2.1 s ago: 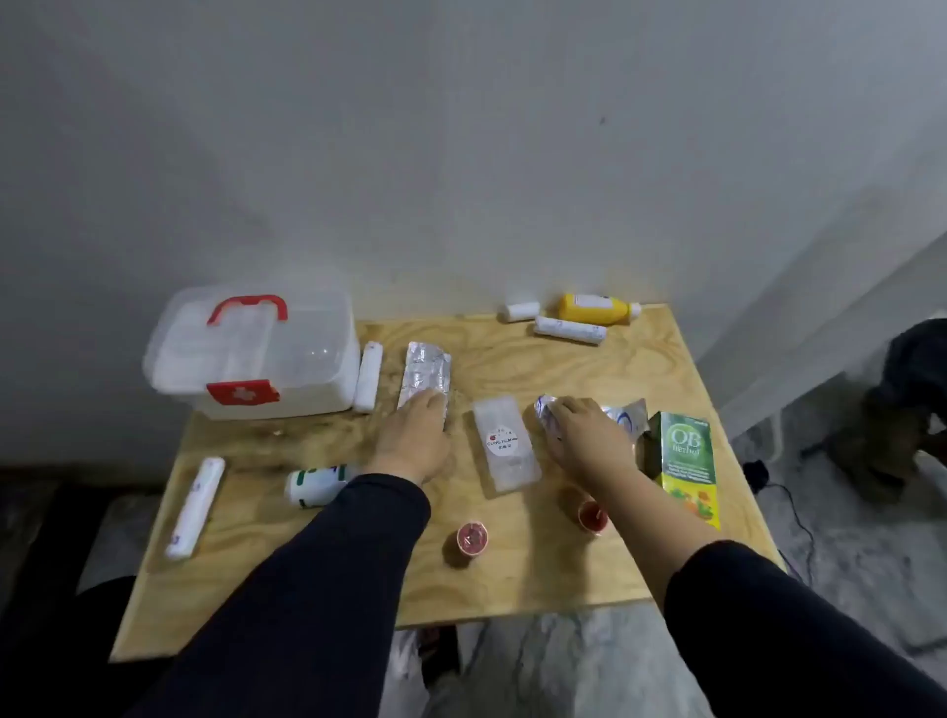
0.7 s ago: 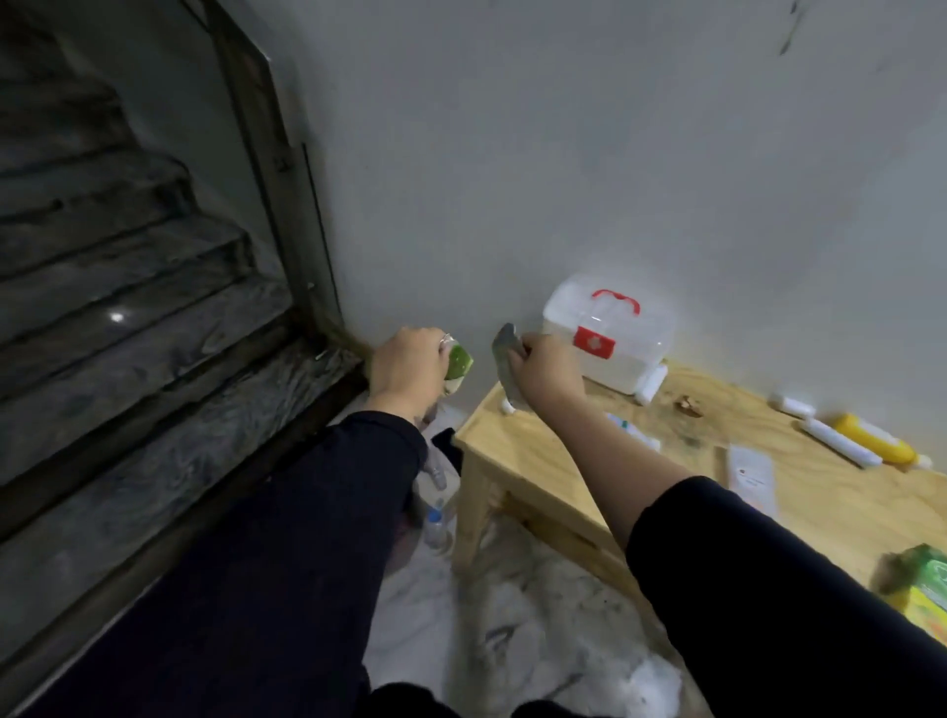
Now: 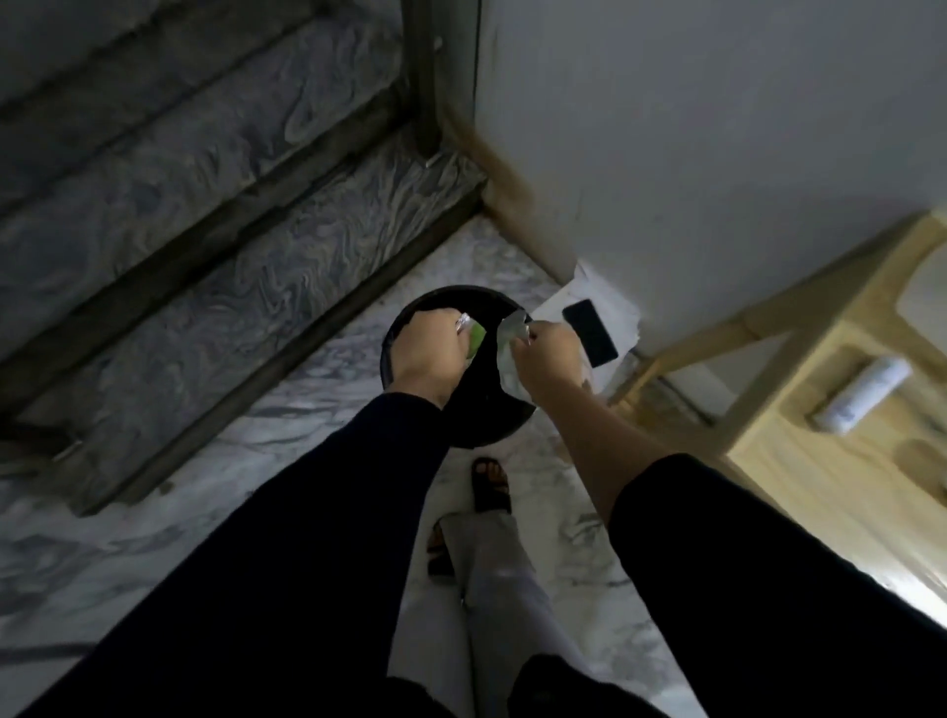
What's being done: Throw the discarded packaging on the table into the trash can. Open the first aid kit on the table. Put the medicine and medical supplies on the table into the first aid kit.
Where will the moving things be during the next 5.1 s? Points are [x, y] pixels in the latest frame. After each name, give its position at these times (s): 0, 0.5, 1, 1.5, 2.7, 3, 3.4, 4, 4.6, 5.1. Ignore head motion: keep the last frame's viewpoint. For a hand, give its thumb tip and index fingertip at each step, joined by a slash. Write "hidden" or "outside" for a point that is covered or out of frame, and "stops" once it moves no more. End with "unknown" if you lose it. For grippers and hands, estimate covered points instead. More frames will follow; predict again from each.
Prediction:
left hand: [464, 320]/[453, 342] [436, 341]/[433, 332] [500, 304]/[497, 276] [891, 310]/[919, 247] outside outside outside outside outside outside
right hand: [520, 334]/[519, 350] [489, 348]/[493, 341] [562, 327]/[573, 303] outside outside outside outside outside outside outside

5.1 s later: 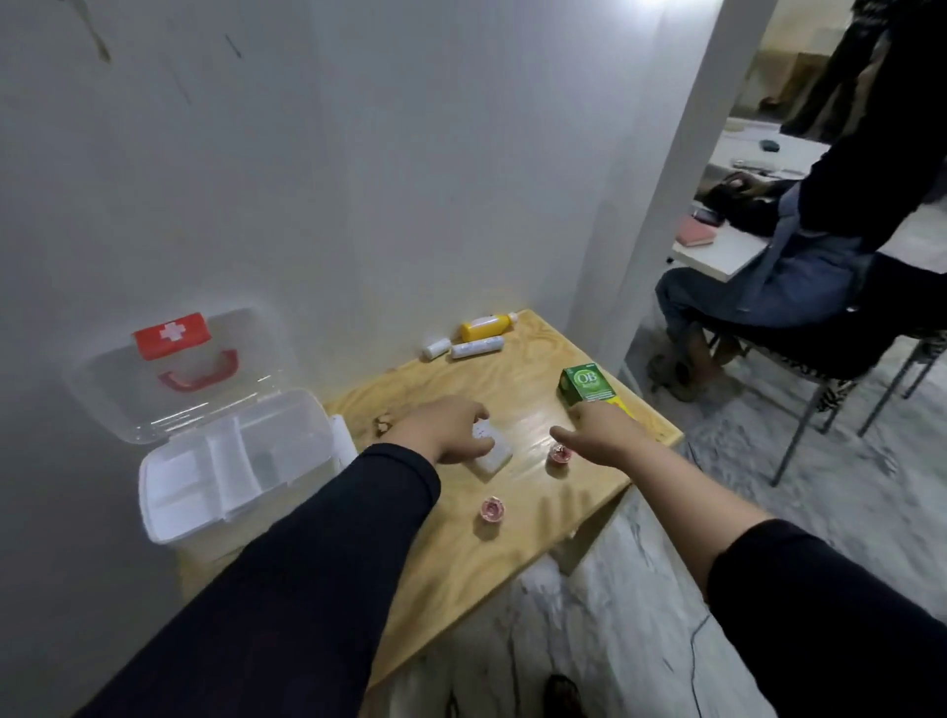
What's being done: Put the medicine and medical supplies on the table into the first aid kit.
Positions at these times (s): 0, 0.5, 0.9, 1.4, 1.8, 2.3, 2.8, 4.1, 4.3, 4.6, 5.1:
green and yellow medicine box: [589, 389] [596, 392] [579, 354] [407, 331] [296, 399] [264, 441] [264, 453] [264, 464] stops
clear plastic case: [490, 449] [490, 449] [490, 449] [490, 449] [490, 449] [490, 449] [490, 449] [416, 400] [357, 384] [296, 416] [268, 446]
left hand: [491, 435]/[485, 409] [578, 411]/[561, 396] [564, 389]/[546, 379] [372, 396]/[350, 383] [274, 469]/[210, 442] [268, 494]/[202, 458] [260, 484]/[201, 460] [258, 488]/[202, 463] [259, 488]/[204, 462] [258, 484]/[202, 463] [257, 480]/[202, 460]
right hand: [551, 428]/[570, 421] [587, 420]/[616, 405] [593, 378]/[604, 351] [428, 345]/[428, 293] [309, 404]/[306, 347] [279, 446]/[273, 411] [278, 447]/[261, 423] [425, 426]/[436, 389] [374, 406]/[373, 357] [313, 413]/[302, 387] [294, 438]/[279, 422]

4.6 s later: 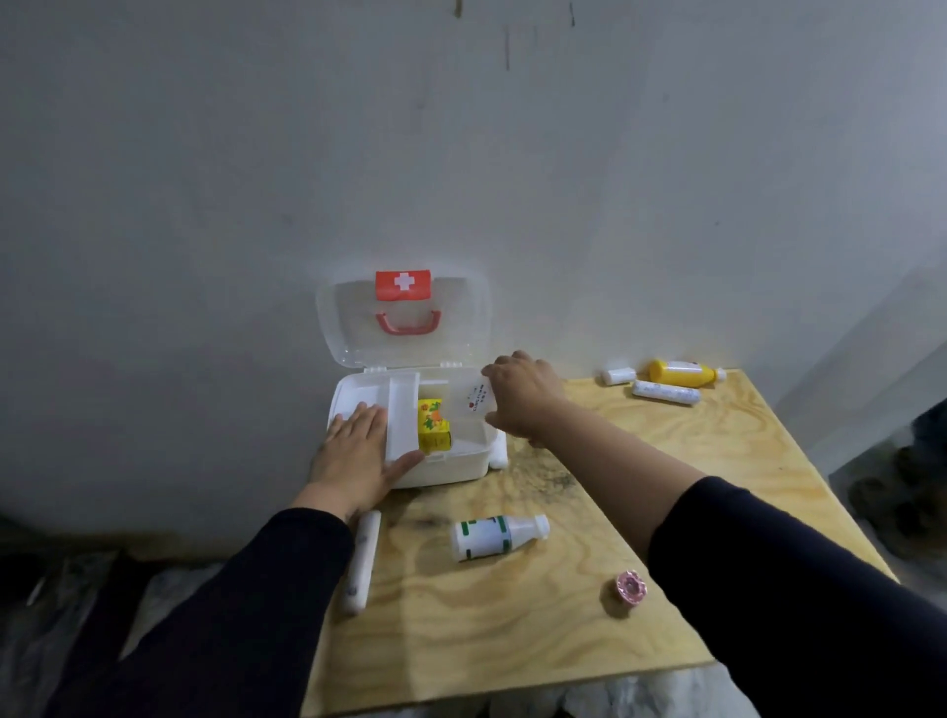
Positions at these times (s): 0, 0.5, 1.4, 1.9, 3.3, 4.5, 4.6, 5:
clear plastic case: [472, 397] [435, 411] stops
white bottle with green label: [496, 534] [496, 534] [496, 534] [498, 535] [462, 374] [472, 399] stops
left hand: [422, 448]/[380, 402] [423, 445]/[381, 399] [421, 449]/[381, 401] [418, 450]/[381, 402] [421, 448]/[380, 401] [502, 369]/[481, 339] [545, 371]/[523, 348] [653, 384]/[627, 373]
right hand: [488, 401]/[486, 371] [459, 414]/[450, 392] [497, 438]/[498, 409] [526, 550]/[514, 510] [468, 354]/[470, 326] [539, 380]/[541, 362] [577, 386]/[578, 369] [714, 389]/[704, 376]

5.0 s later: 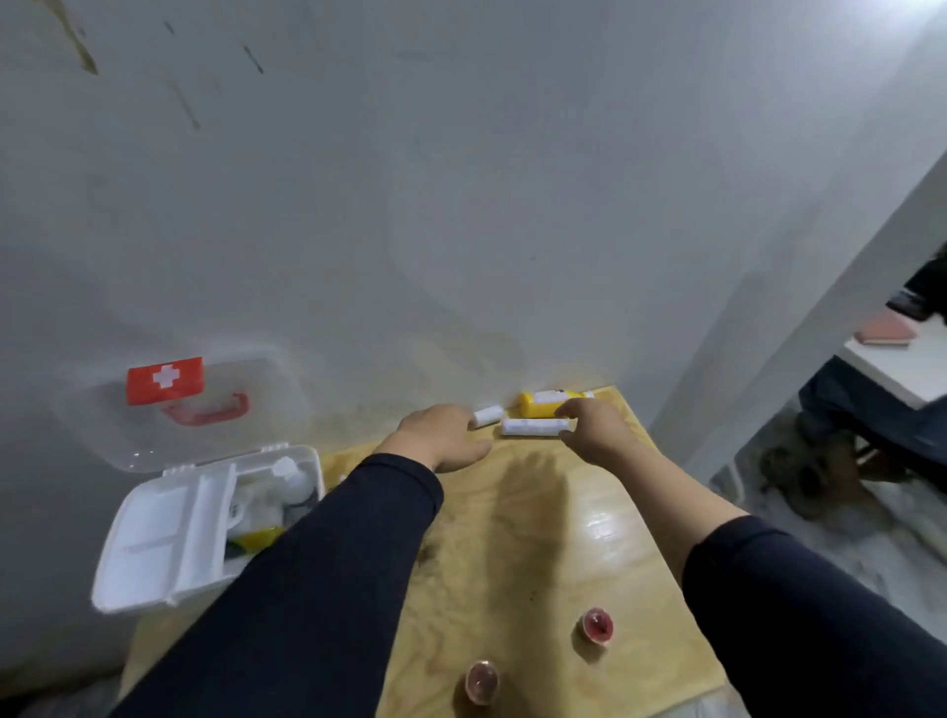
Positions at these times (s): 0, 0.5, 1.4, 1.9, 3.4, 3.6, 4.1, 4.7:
yellow bottle with white cap: [549, 403] [552, 402] [419, 408] [264, 519] [285, 525] stops
long white wrapped bandage roll: [534, 426] [534, 426] [534, 426] [534, 426] [494, 556] [427, 526] [383, 536] [411, 535]
long white wrapped bandage roll: [347, 522] [347, 522] [347, 522] [347, 522] [347, 522] [347, 522] [347, 522] [374, 524]
left hand: [493, 440]/[476, 424] [516, 444]/[498, 444] [381, 457]/[367, 426] [226, 560]/[183, 506] [244, 554]/[201, 509] stops
right hand: [567, 428]/[560, 412] [583, 416]/[573, 396] [415, 359]/[414, 346] [250, 478]/[249, 455] [492, 573]/[486, 569] [413, 536]/[416, 541] [336, 494]/[351, 462] [377, 499]/[364, 485]

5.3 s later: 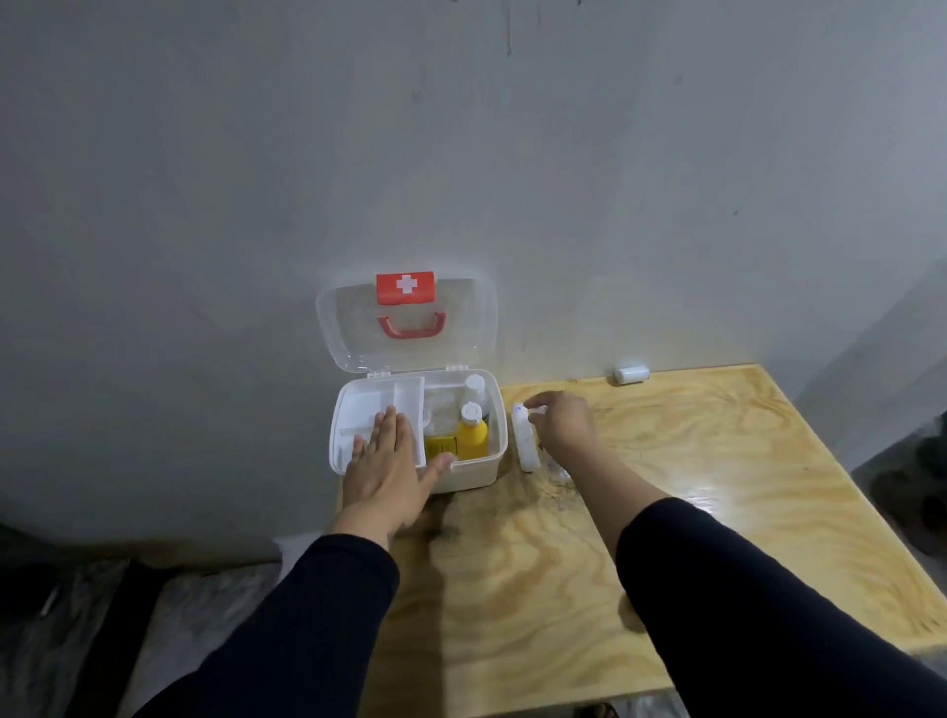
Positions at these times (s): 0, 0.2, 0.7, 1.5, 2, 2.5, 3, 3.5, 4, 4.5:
long white wrapped bandage roll: [555, 459] [543, 459] [531, 403] [427, 411] [432, 418] [437, 426] stops
long white wrapped bandage roll: [525, 438] [520, 439] [523, 403] [421, 416] [430, 433] [438, 449] stops
long white wrapped bandage roll: [374, 586] [374, 586] [374, 586] [374, 586] [374, 586] [367, 579] [423, 528] [626, 436] [639, 408] [632, 400]
left hand: [446, 449]/[398, 406] [446, 448]/[399, 406] [446, 449]/[398, 406] [419, 455]/[370, 410] [372, 454]/[346, 414] [321, 581]/[306, 534] [373, 561]/[354, 577] [566, 421]/[560, 431] [613, 409]/[599, 422] [615, 410]/[600, 420]
right hand: [540, 414]/[530, 405] [511, 417]/[525, 386] [524, 408]/[524, 384] [419, 431]/[419, 399] [417, 435]/[401, 424] [360, 542]/[387, 511] [418, 523]/[430, 509] [627, 431]/[627, 427] [664, 407]/[632, 392] [643, 393]/[623, 383]

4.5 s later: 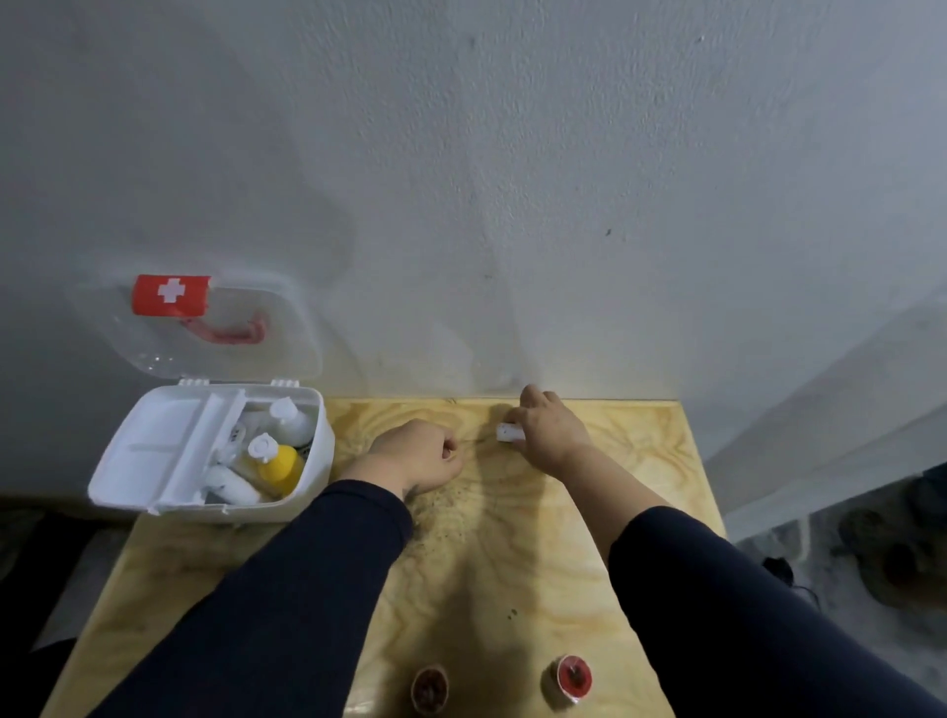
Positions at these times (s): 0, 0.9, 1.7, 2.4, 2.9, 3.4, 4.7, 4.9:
long white wrapped bandage roll: [511, 432] [312, 398] [152, 472] [180, 468] stops
short white gauze roll: [528, 403] hidden hidden hidden [128, 472] [128, 472] hidden hidden
small red sealed cup: [573, 678] hidden hidden hidden hidden [549, 686] [119, 454] [125, 423]
left hand: [463, 451]/[455, 456] [255, 414]/[260, 383] [131, 498]/[125, 427] [145, 477]/[153, 429] [330, 610]/[334, 589] outside/[401, 674] [85, 513]/[100, 467] [110, 496]/[110, 442]
right hand: [519, 428]/[505, 411] [268, 378]/[296, 351] [122, 438]/[161, 451] [215, 434]/[235, 409] [429, 587]/[446, 546] [556, 685]/[539, 658] [108, 466]/[115, 437] [124, 422]/[127, 405]

